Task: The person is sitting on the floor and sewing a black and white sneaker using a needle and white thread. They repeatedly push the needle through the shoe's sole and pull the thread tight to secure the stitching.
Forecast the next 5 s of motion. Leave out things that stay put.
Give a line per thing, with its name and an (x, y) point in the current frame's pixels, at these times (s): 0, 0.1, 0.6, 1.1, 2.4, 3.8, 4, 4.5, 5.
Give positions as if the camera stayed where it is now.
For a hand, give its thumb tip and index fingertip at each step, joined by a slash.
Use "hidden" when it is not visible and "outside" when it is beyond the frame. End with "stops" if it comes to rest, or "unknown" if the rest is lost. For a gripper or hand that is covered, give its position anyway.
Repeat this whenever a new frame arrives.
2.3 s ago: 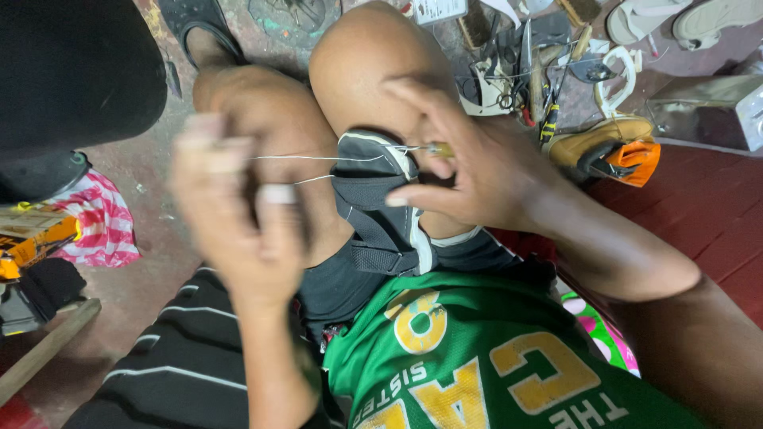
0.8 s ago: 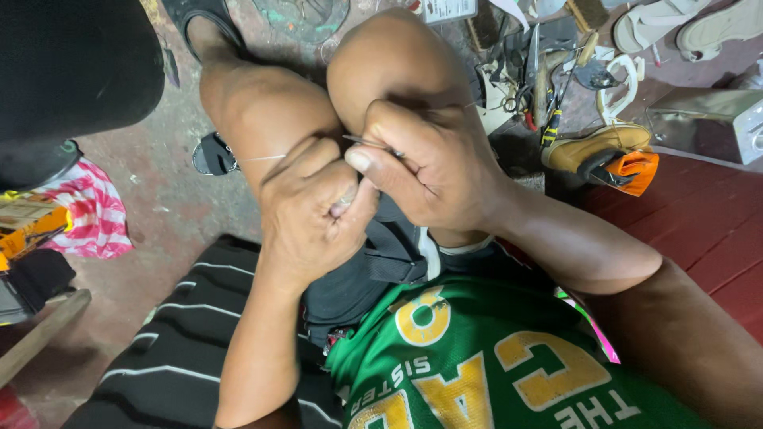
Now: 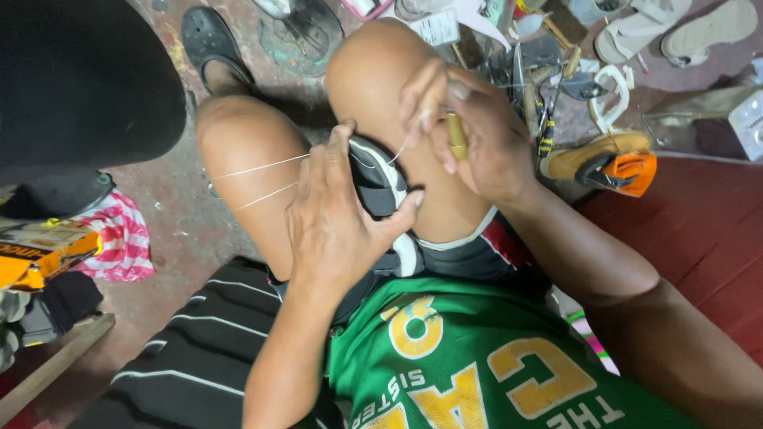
black and white shoe: (381, 197) (377, 195) (371, 195) (365, 195) (361, 200) (373, 186) (364, 186) (361, 198) (373, 200)
wooden-handled stitching awl: (455, 133) (476, 133) (409, 161) (387, 172) (423, 153) (425, 148) (410, 149) (386, 164) (392, 162)
white thread: (268, 167) (261, 166) (264, 138) (252, 147) (242, 154) (288, 191) (290, 208) (246, 181) (258, 182)
left hand: (415, 199)/(342, 123) (410, 198)/(342, 112) (365, 183)/(336, 156) (346, 172)/(338, 156) (358, 164)/(343, 149) (254, 198)/(263, 206) (223, 201)/(250, 200) (343, 182)/(339, 166) (355, 186)/(353, 180)
right hand: (463, 86)/(428, 114) (484, 85)/(445, 112) (442, 172)/(417, 153) (416, 176)/(382, 161) (396, 169)/(394, 163) (434, 145)/(435, 141) (419, 148)/(419, 146) (401, 167)/(400, 156) (396, 174)/(423, 160)

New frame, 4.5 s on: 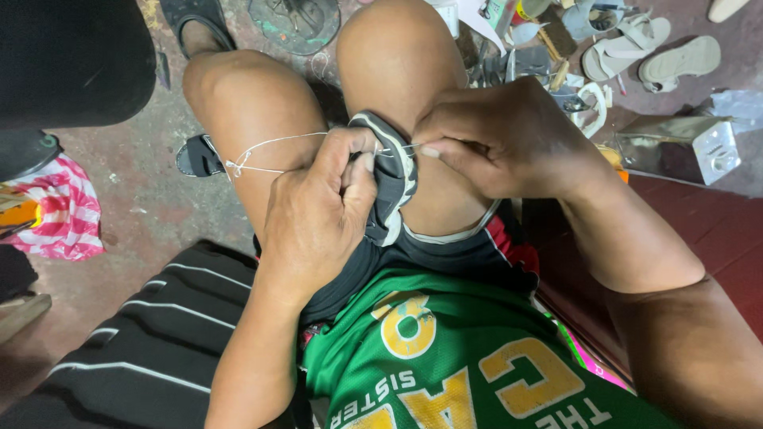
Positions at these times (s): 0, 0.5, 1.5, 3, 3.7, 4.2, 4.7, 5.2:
black and white shoe: (386, 179) (393, 183) (454, 198) (395, 152) (382, 180) (382, 180) (393, 175) (387, 176)
wooden-handled stitching awl: (412, 147) (418, 145) hidden hidden (436, 151) (439, 155) (437, 148) (436, 141)
white thread: (265, 145) (274, 149) (335, 150) (288, 144) (335, 168) (321, 157) (303, 123) (307, 122)
left hand: (368, 159)/(367, 142) (376, 166)/(374, 160) (442, 159)/(444, 136) (445, 190)/(376, 71) (304, 178)/(286, 218) (290, 180)/(265, 150) (384, 160)/(370, 155) (333, 152)/(331, 163)
right hand: (428, 151)/(428, 140) (421, 159)/(451, 147) (482, 212)/(492, 173) (495, 148)/(480, 127) (392, 180)/(399, 128) (403, 192)/(405, 101) (397, 198)/(400, 118) (406, 184)/(416, 132)

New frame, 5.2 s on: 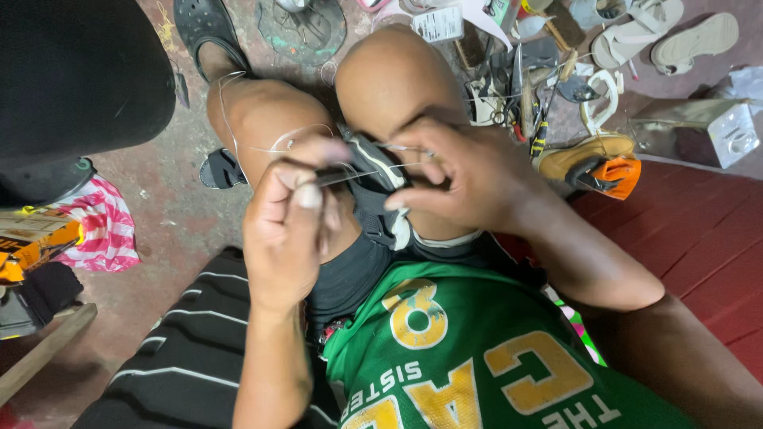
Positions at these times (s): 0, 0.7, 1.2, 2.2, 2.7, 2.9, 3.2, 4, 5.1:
black and white shoe: (377, 191) (373, 212) (379, 210) (373, 215) (370, 184) (370, 179) (370, 176) (387, 173) (394, 186)
wooden-handled stitching awl: (423, 153) (403, 162) (407, 150) (440, 157) (455, 160) (450, 162) (443, 166) (425, 175) (423, 172)
white thread: (292, 145) (273, 148) (268, 162) (281, 171) (265, 164) (258, 164) (255, 178) (277, 155) (271, 161)
left hand: (319, 174)/(319, 183) (372, 183)/(338, 178) (360, 194)/(336, 196) (328, 189)/(309, 215) (415, 200)/(345, 179) (405, 166)/(353, 159) (400, 175)/(363, 160) (413, 193)/(365, 173) (389, 162)/(377, 172)
right hand: (396, 198)/(403, 144) (375, 170)/(390, 181) (371, 162)/(398, 173) (334, 127)/(365, 140) (428, 156)/(411, 141) (401, 162)/(379, 148) (410, 169)/(391, 154) (453, 180)/(417, 161) (459, 176)/(431, 163)

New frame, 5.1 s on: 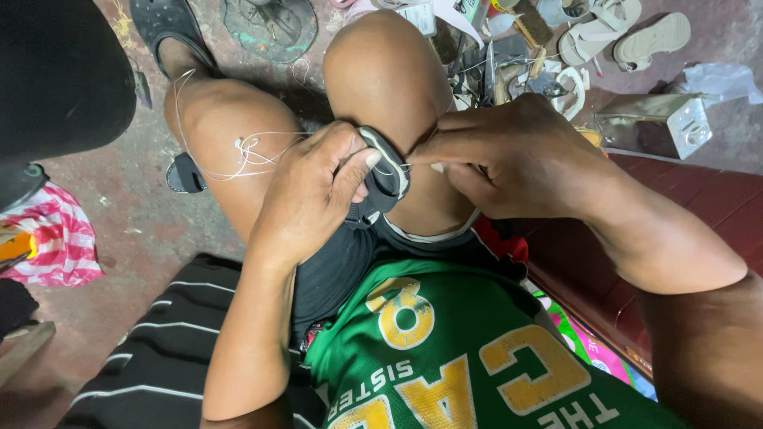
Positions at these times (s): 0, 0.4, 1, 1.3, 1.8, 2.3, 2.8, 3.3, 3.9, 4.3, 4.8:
black and white shoe: (381, 179) (383, 174) (373, 175) (371, 172) (372, 167) (378, 166) (363, 170) (355, 144) (375, 178) (371, 184) (373, 177)
wooden-handled stitching awl: (411, 164) (436, 160) (460, 150) (464, 147) (401, 169) (401, 168) hidden hidden hidden hidden hidden
white thread: (253, 153) (255, 152) (235, 174) (252, 172) (278, 174) (283, 173) (238, 174) (278, 168) (282, 167) (269, 163) (275, 162)
left hand: (377, 154)/(364, 165) (380, 152)/(369, 163) (356, 183)/(337, 141) (329, 207)/(320, 202) (361, 174)/(368, 167) (367, 178)/(367, 172) (351, 188)/(325, 156) (399, 178)/(397, 167) (420, 204)/(395, 109) (422, 214)/(356, 105) (426, 204)/(348, 93)
right hand: (447, 168)/(419, 155) (424, 168)/(410, 162) (435, 159)/(431, 151) (435, 160)/(432, 152) (419, 170)/(417, 160) (430, 174)/(432, 160) (470, 142)/(519, 130) (432, 216)/(421, 173) (412, 197)/(413, 178) (651, 45)/(648, 31) (488, 163)/(459, 137)

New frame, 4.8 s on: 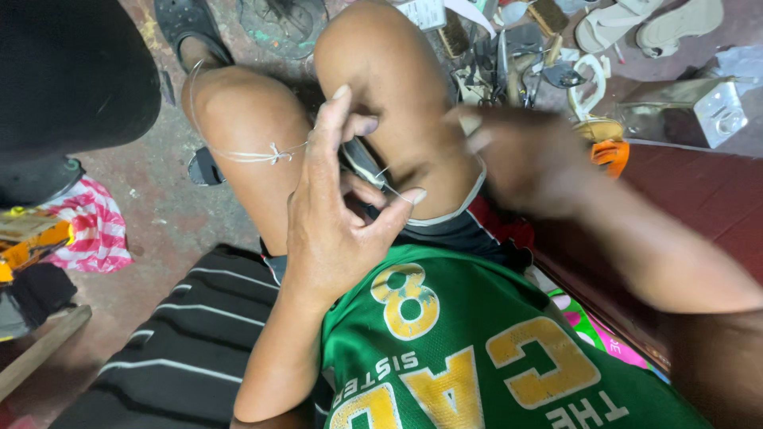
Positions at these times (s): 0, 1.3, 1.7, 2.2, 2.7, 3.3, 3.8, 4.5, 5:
black and white shoe: (364, 167) (359, 155) (357, 159) (351, 160) (356, 165) (344, 152) (352, 170) (356, 162) (370, 164)
wooden-handled stitching awl: hidden (421, 157) (413, 157) (422, 168) (407, 157) (385, 158) (446, 130) hidden hidden
white thread: (272, 155) (255, 162) (276, 171) (243, 170) (255, 163) (251, 164) (243, 169) (244, 164) (244, 170)
left hand: (419, 195)/(335, 83) (357, 184)/(319, 205) (201, 187)/(171, 195) (354, 178)/(338, 181) (276, 187)/(291, 193) (366, 187)/(343, 179) (378, 207)/(334, 179) (385, 188)/(337, 170) (378, 181)/(347, 155)
right hand: (488, 154)/(458, 129) (384, 181)/(375, 139) (373, 179)/(363, 135) (386, 216)/(370, 120) (380, 195)/(380, 141) (352, 165)/(376, 175) (435, 108)/(422, 114) (426, 179)/(386, 157) (442, 186)/(397, 151)

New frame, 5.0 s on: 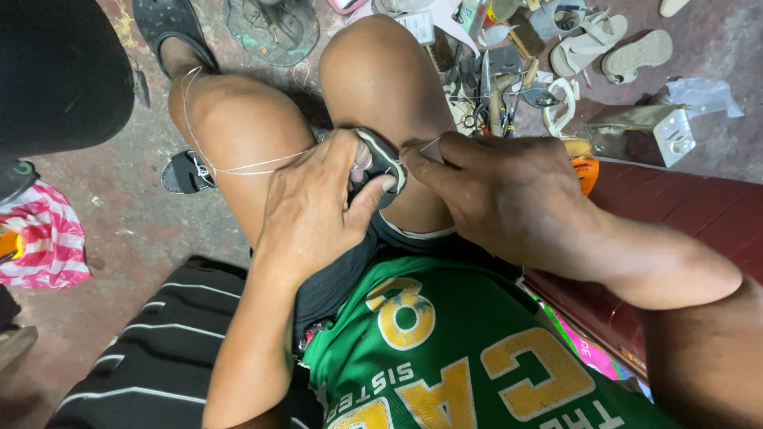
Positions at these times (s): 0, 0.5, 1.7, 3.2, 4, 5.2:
black and white shoe: (381, 164) (380, 168) (368, 162) (366, 169) (366, 176) (372, 184)
wooden-handled stitching awl: hidden hidden (447, 136) (463, 112) (436, 168) hidden
white thread: (253, 167) (248, 170) (234, 168) (256, 185) (247, 187) (263, 198)
left hand: (388, 182)/(359, 155) (389, 178)/(356, 157) (291, 169)/(307, 178) (329, 168)/(313, 152) (349, 177)/(336, 155) (426, 211)/(339, 109)
right hand: (454, 188)/(412, 152) (440, 157)/(410, 151) (429, 150)/(413, 140) (459, 118)/(505, 109) (410, 219)/(406, 163) (643, 89)/(639, 79)

